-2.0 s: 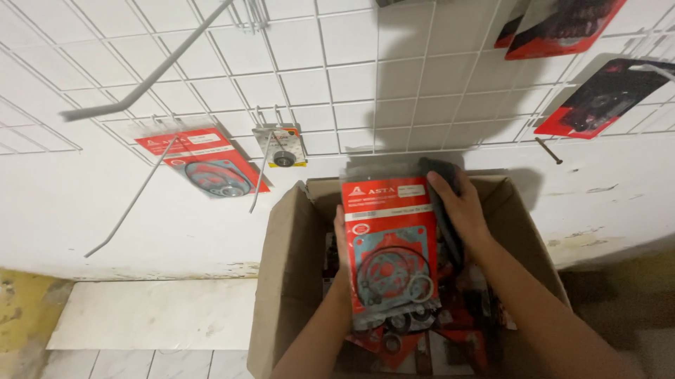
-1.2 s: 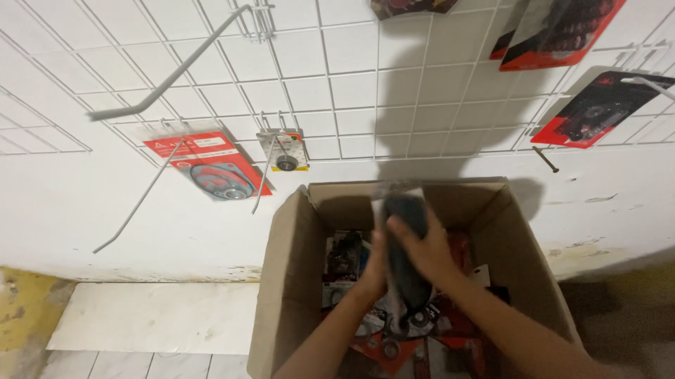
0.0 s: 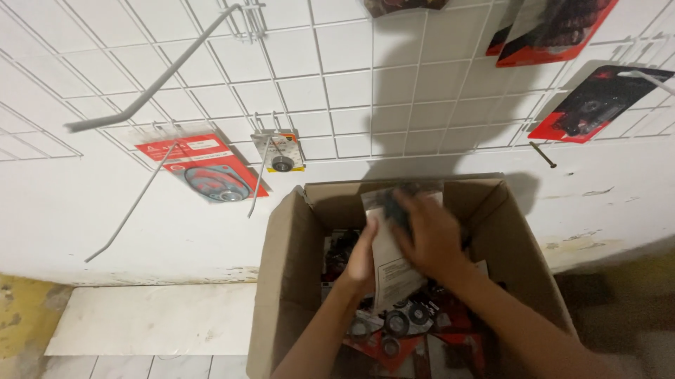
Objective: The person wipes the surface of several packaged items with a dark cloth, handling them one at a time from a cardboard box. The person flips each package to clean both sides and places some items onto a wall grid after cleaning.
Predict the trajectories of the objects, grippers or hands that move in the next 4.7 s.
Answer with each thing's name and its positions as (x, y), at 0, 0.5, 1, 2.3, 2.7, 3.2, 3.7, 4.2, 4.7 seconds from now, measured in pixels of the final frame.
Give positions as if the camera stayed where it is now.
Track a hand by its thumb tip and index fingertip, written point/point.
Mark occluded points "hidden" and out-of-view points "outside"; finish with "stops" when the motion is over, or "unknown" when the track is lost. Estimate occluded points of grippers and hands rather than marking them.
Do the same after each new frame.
red ASTA gasket package with white back: (403, 247) (404, 246) (395, 251) (390, 247) (379, 237) (379, 235) (379, 232) (379, 219) (369, 213)
dark cloth: (399, 213) (384, 229) (406, 205) (411, 205) (393, 221) (399, 216) (434, 222) (369, 254) (363, 253)
left hand: (373, 211)/(386, 212) (354, 203)/(394, 197) (343, 206)/(383, 193) (333, 217)/(367, 188) (327, 214)/(351, 187) (318, 207)/(359, 191) (313, 207)/(347, 191) (346, 231)/(375, 221) (322, 219)/(366, 220)
right hand: (392, 223)/(395, 193) (379, 239)/(377, 206) (399, 212)/(400, 183) (400, 214)/(405, 184) (384, 234)/(386, 205) (390, 230)/(392, 201) (407, 212)/(416, 189) (366, 268)/(369, 245) (364, 276)/(362, 252)

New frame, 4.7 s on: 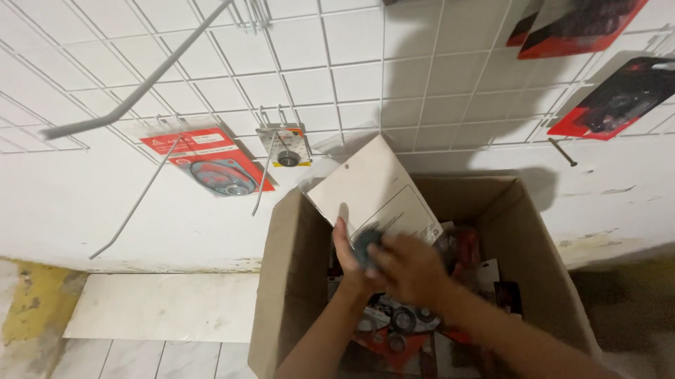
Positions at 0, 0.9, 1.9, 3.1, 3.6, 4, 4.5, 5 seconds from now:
red ASTA gasket package with white back: (378, 205) (363, 205) (416, 237) (392, 222) (399, 226) (406, 228) (420, 228) (404, 224)
dark cloth: (370, 246) (405, 210) (413, 208) (382, 244) (398, 221) (397, 231) (476, 206) (478, 182)
left hand: (329, 211)/(374, 213) (328, 220)/(360, 199) (367, 204)/(399, 208) (354, 218)/(397, 197) (343, 217)/(384, 223) (352, 206)/(406, 226) (406, 212)/(373, 183) (369, 209)/(388, 208)
right hand: (371, 270)/(369, 246) (397, 229)/(403, 207) (403, 219)/(405, 190) (378, 264)/(373, 252) (395, 244)/(386, 225) (397, 252)/(391, 232) (449, 197)/(456, 177) (447, 181)/(484, 163)

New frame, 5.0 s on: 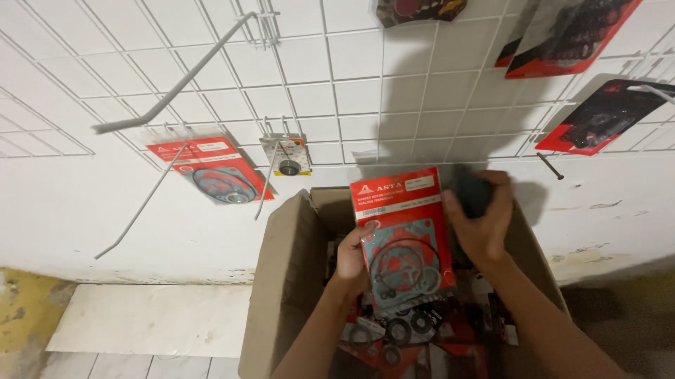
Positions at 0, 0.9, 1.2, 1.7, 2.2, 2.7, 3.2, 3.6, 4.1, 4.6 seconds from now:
red ASTA gasket package with white back: (402, 236) (411, 249) (417, 256) (412, 260) (416, 262) (414, 264) (406, 260) (396, 248) (388, 243) (385, 240)
dark cloth: (471, 195) (431, 200) (402, 223) (424, 206) (407, 221) (400, 226) (420, 214) (391, 244) (418, 216) (414, 217)
left hand: (368, 222)/(386, 220) (366, 218)/(406, 219) (366, 218)/(411, 223) (393, 231)/(391, 205) (400, 270)/(394, 211) (385, 264)/(393, 246) (382, 259)/(385, 228) (355, 205)/(384, 204) (357, 235)/(372, 229) (347, 232)/(373, 223)
right hand: (442, 194)/(477, 177) (413, 213)/(421, 191) (394, 235)/(398, 211) (410, 214)/(416, 194) (401, 228)/(405, 205) (394, 235)/(395, 211) (409, 220)/(413, 198) (387, 255)/(382, 233) (403, 228)/(405, 203) (401, 229)/(405, 203)

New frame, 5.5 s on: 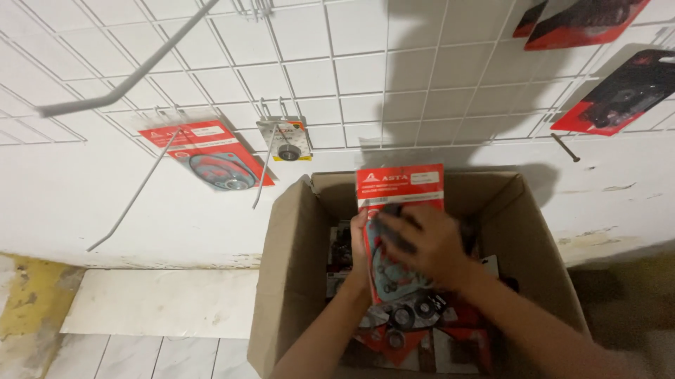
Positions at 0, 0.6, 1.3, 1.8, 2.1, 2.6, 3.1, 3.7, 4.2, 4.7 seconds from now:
red ASTA gasket package with white back: (401, 230) (374, 212) (414, 233) (412, 220) (420, 202) (410, 209) (426, 215) (411, 220) (402, 220) (404, 226)
dark cloth: (393, 227) (398, 260) (422, 203) (418, 188) (401, 236) (406, 221) (437, 192) (397, 230) (386, 219) (411, 203)
left hand: (359, 207)/(388, 208) (325, 210)/(347, 196) (373, 210)/(393, 209) (367, 187)/(410, 186) (375, 173)/(418, 176) (371, 180)/(407, 177) (380, 188)/(411, 178) (367, 195)/(385, 196) (352, 193)/(382, 188) (360, 193)/(385, 193)
right hand: (381, 248)/(377, 222) (374, 291)/(364, 274) (404, 218)/(407, 189) (400, 196)/(403, 172) (388, 256)/(381, 227) (402, 234)/(398, 204) (417, 206)/(424, 173) (388, 237)/(394, 206) (375, 220)/(379, 194) (395, 211)/(406, 191)

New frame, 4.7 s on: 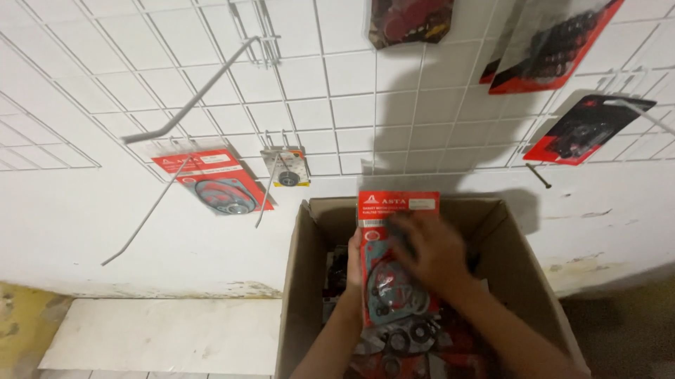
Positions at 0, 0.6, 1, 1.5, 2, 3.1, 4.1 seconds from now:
red ASTA gasket package with white back: (399, 258) (407, 266) (408, 273) (404, 284) (407, 296) (402, 267) (383, 261)
dark cloth: (404, 236) (432, 215) (439, 213) (425, 229) (414, 235) (402, 236) (370, 273)
left hand: (356, 227)/(379, 226) (368, 238)/(408, 239) (376, 235)/(410, 245) (375, 248)/(402, 251) (378, 245)/(399, 248) (353, 226)/(378, 221) (329, 219)/(360, 210)
right hand: (389, 242)/(399, 225) (413, 219)/(421, 197) (423, 221)/(428, 199) (411, 234)/(415, 212) (406, 240)/(404, 218) (392, 252)/(393, 224) (360, 293)/(359, 263)

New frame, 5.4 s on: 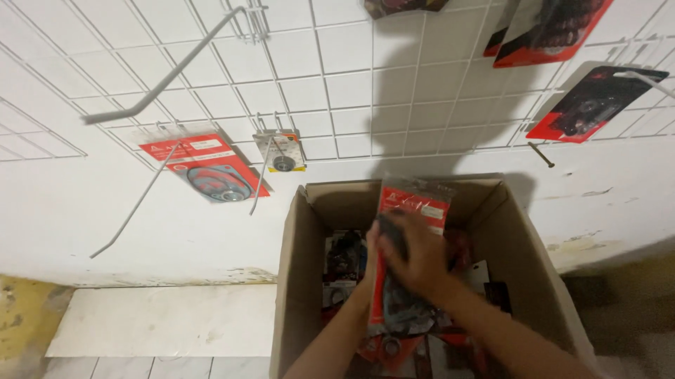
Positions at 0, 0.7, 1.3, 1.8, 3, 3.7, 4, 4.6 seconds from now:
red ASTA gasket package with white back: (409, 255) (403, 252) (419, 244) (409, 245) (412, 255) (392, 235) (396, 229) (394, 229)
dark cloth: (394, 237) (435, 203) (462, 199) (403, 226) (423, 217) (381, 243) (392, 236) (382, 261)
left hand: (360, 222)/(392, 217) (376, 225)/(402, 226) (384, 217)/(381, 216) (362, 213)/(395, 217) (378, 225)/(405, 214) (368, 249)/(372, 213) (365, 229)/(380, 228) (346, 220)/(386, 215)
right hand: (384, 235)/(388, 213) (420, 199)/(429, 180) (440, 199)/(450, 179) (386, 230)/(401, 205) (412, 210)/(422, 187) (378, 263)/(370, 234) (380, 242)/(383, 216) (364, 278)/(366, 258)

